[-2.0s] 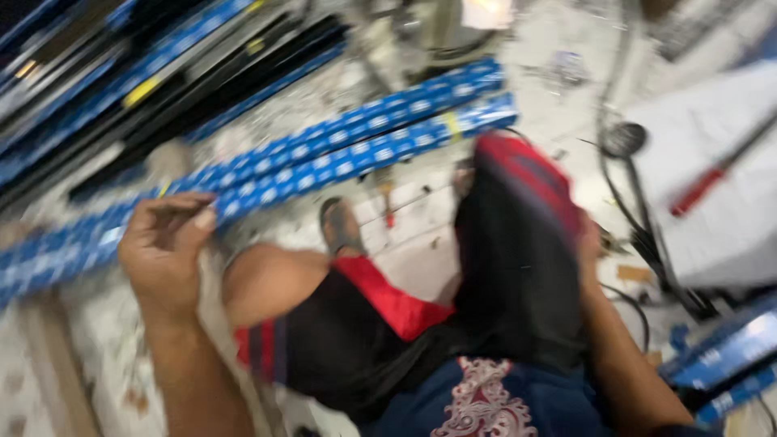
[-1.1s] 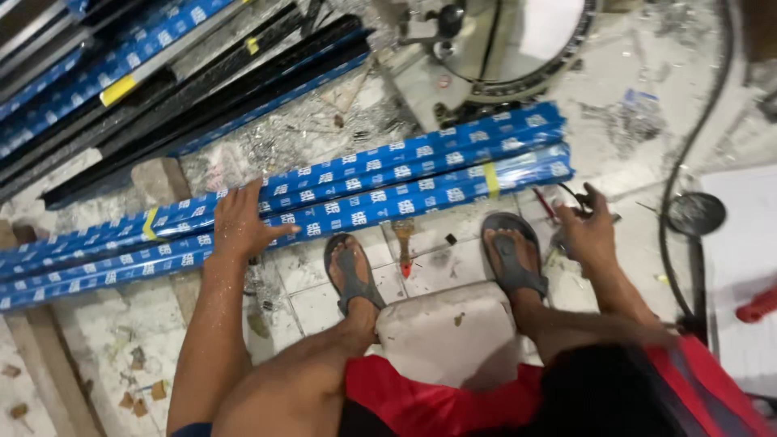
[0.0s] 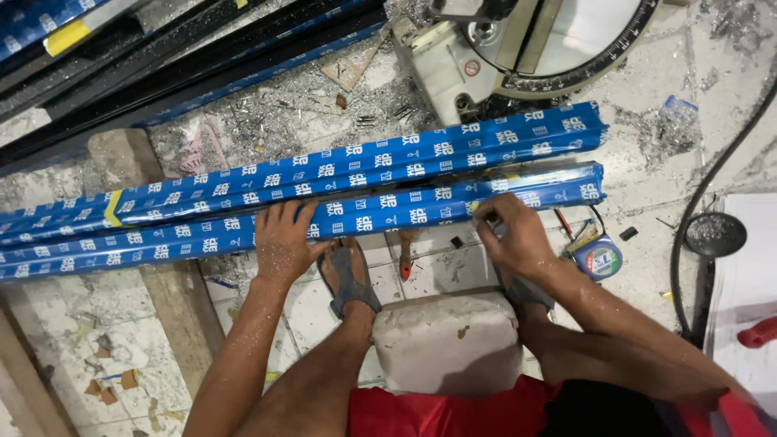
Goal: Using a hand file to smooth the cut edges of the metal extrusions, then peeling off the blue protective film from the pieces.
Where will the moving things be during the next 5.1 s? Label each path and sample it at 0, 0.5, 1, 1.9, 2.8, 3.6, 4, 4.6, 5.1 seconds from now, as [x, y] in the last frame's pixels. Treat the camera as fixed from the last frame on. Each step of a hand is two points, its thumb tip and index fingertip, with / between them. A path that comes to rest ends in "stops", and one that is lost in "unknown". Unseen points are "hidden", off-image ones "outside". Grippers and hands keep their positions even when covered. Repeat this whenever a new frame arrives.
long blue film-wrapped metal extrusion: [303, 223] [309, 227] [350, 231] [429, 236] [466, 224] [462, 230] [459, 228] [449, 231] [451, 235]
short black metal profile piece: hidden hidden hidden [458, 274] [557, 245] [651, 209] outside [713, 172] [694, 188]
left hand: [329, 243]/[315, 204] [330, 239]/[313, 208] [354, 261]/[346, 214] [405, 277]/[396, 220] [473, 255]/[457, 207] [451, 265]/[442, 211] [454, 264]/[442, 207] [431, 264]/[446, 212] [429, 264]/[450, 215]
right hand: [481, 223]/[479, 214] [546, 255]/[555, 264] [468, 255]/[477, 243] [464, 243]/[447, 231] [564, 261]/[568, 226] [669, 220]/[697, 188] [766, 211]/outside [698, 185]/[711, 150] [682, 210]/[697, 144]

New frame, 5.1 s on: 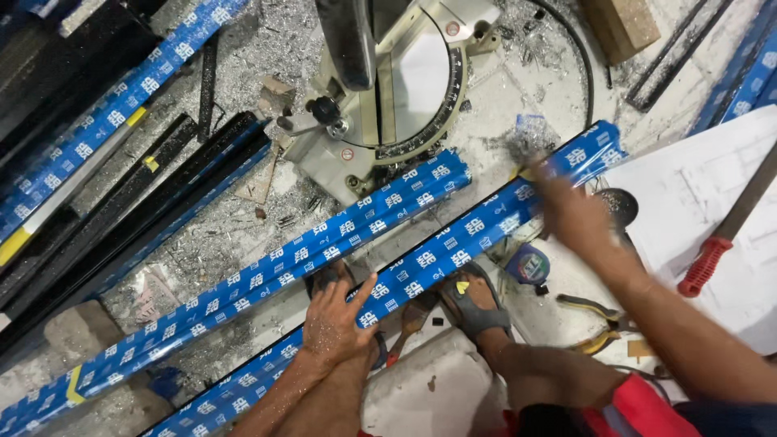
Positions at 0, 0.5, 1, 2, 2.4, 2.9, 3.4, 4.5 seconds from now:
long blue film-wrapped metal extrusion: [388, 289] [390, 276] [388, 266] [383, 276] stops
short black metal profile piece: [546, 182] [527, 182] [489, 229] [530, 187] [568, 182] [537, 177] [569, 190] [550, 182]
left hand: [377, 323]/[373, 273] [379, 319]/[368, 271] [374, 312]/[361, 264] [372, 304]/[370, 273] stops
right hand: [551, 201]/[526, 150] [534, 199]/[526, 155] [497, 240]/[491, 207] [532, 190]/[529, 162] [550, 176]/[581, 144] [515, 176]/[541, 153] [534, 190]/[552, 174] [545, 195]/[544, 166]

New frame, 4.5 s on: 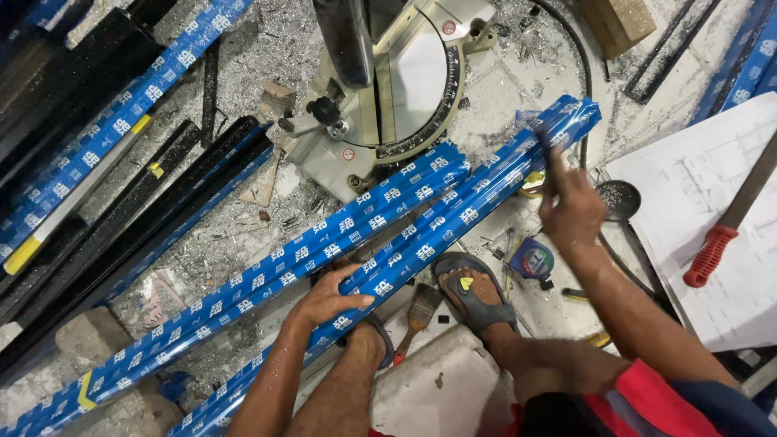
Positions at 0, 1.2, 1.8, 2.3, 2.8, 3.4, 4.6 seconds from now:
long blue film-wrapped metal extrusion: [386, 272] [385, 265] [443, 217] [459, 213] [445, 221] [430, 191] [425, 206]
blue film-wrapped extrusion bundle with yellow tape: [243, 286] [243, 286] [243, 286] [243, 286] [242, 288] [220, 254] [221, 252]
short black metal profile piece: [552, 172] [536, 204] [537, 206] [558, 191] [538, 183] [530, 154] [557, 92]
left hand: [375, 303]/[374, 272] [289, 376]/[276, 336] [398, 294]/[372, 253] [414, 270]/[389, 233] [368, 251]/[347, 217] [314, 217]/[281, 174] [343, 324]/[324, 277]
right hand: [548, 186]/[546, 156] [527, 218]/[544, 178] [528, 213]/[549, 169] [551, 171]/[578, 153] [520, 155]/[550, 154] [505, 126]/[531, 124] [556, 103]/[560, 60]

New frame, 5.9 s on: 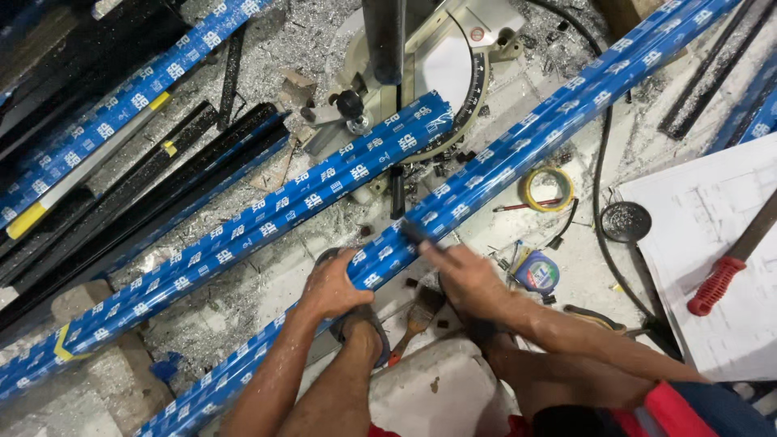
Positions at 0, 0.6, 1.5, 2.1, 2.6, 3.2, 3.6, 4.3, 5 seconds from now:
long blue film-wrapped metal extrusion: [431, 218] [433, 214] [432, 213] [439, 200] [442, 200] [445, 195] [448, 196] [439, 195] [461, 190]
short black metal profile piece: [431, 249] [386, 282] [496, 154] [523, 143] [546, 125] [592, 154] [536, 175] [560, 149] [581, 112]
left hand: [374, 299]/[360, 256] [374, 290]/[365, 254] [361, 283]/[346, 243] [344, 287]/[324, 256] [333, 295]/[311, 262] [336, 299]/[312, 262] [390, 288]/[371, 242] [274, 366]/[255, 328] [338, 335]/[324, 295]
right hand: [446, 274]/[430, 251] [415, 289]/[390, 280] [493, 174]/[477, 133] [522, 154]/[507, 115] [562, 129]/[558, 85] [586, 119]/[609, 120] [520, 141]/[564, 132] [546, 124]/[570, 113] [571, 121]/[584, 86]

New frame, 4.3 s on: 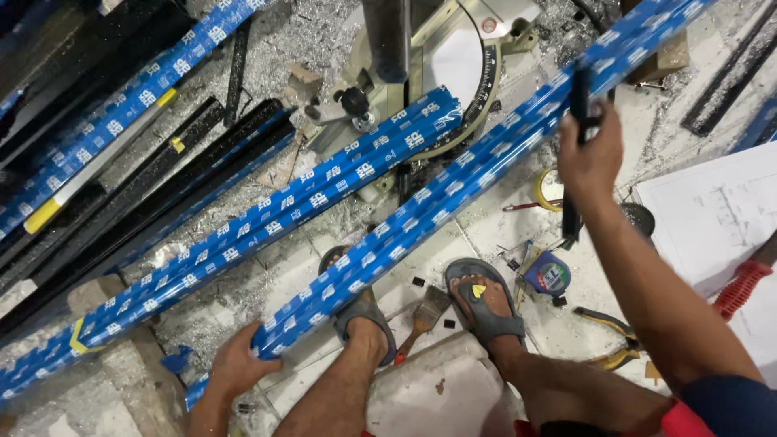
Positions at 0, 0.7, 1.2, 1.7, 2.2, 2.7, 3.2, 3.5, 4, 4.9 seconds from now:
long blue film-wrapped metal extrusion: [449, 192] [472, 188] [479, 180] [475, 179] [498, 164] [516, 152] [519, 145] [520, 143] [515, 156] [522, 150]
short black metal profile piece: [577, 146] [600, 106] [604, 85] [605, 90] [445, 243] [467, 214] [483, 205] [492, 205] [648, 40] [678, 30]
left hand: [283, 363]/[264, 325] [345, 335]/[332, 293] [339, 340]/[331, 308] [344, 334]/[328, 296] [394, 310]/[372, 268] [421, 286]/[404, 242] [421, 280]/[408, 244] [422, 280]/[402, 236] [403, 278]/[389, 224] [392, 283]/[394, 227]
right hand: [562, 120]/[588, 108] [588, 116]/[603, 79] [604, 101]/[611, 67] [603, 104]/[622, 69] [474, 255]/[458, 231] [480, 236]/[469, 216] [490, 231]/[480, 205] [486, 228]/[480, 199] [644, 66]/[637, 30] [677, 48]/[676, 13]

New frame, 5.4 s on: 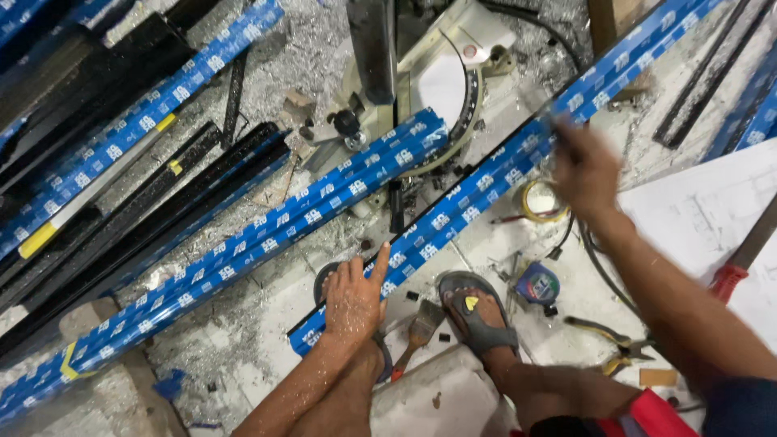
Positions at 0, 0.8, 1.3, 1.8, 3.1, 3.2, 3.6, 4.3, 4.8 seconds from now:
long blue film-wrapped metal extrusion: [498, 172] [507, 166] [490, 168] [500, 162] outside outside [293, 270] [409, 266] [413, 253]
short black metal profile piece: [563, 140] [644, 76] [574, 215] [545, 211] [554, 244] stops
left hand: [383, 300]/[385, 243] [382, 303]/[382, 244] [379, 296]/[379, 242] [386, 300]/[380, 244] [191, 400]/[87, 319] outside unknown
right hand: [557, 147]/[550, 133] [649, 85]/[634, 65] [575, 205]/[581, 196] [537, 173]/[566, 163] unknown

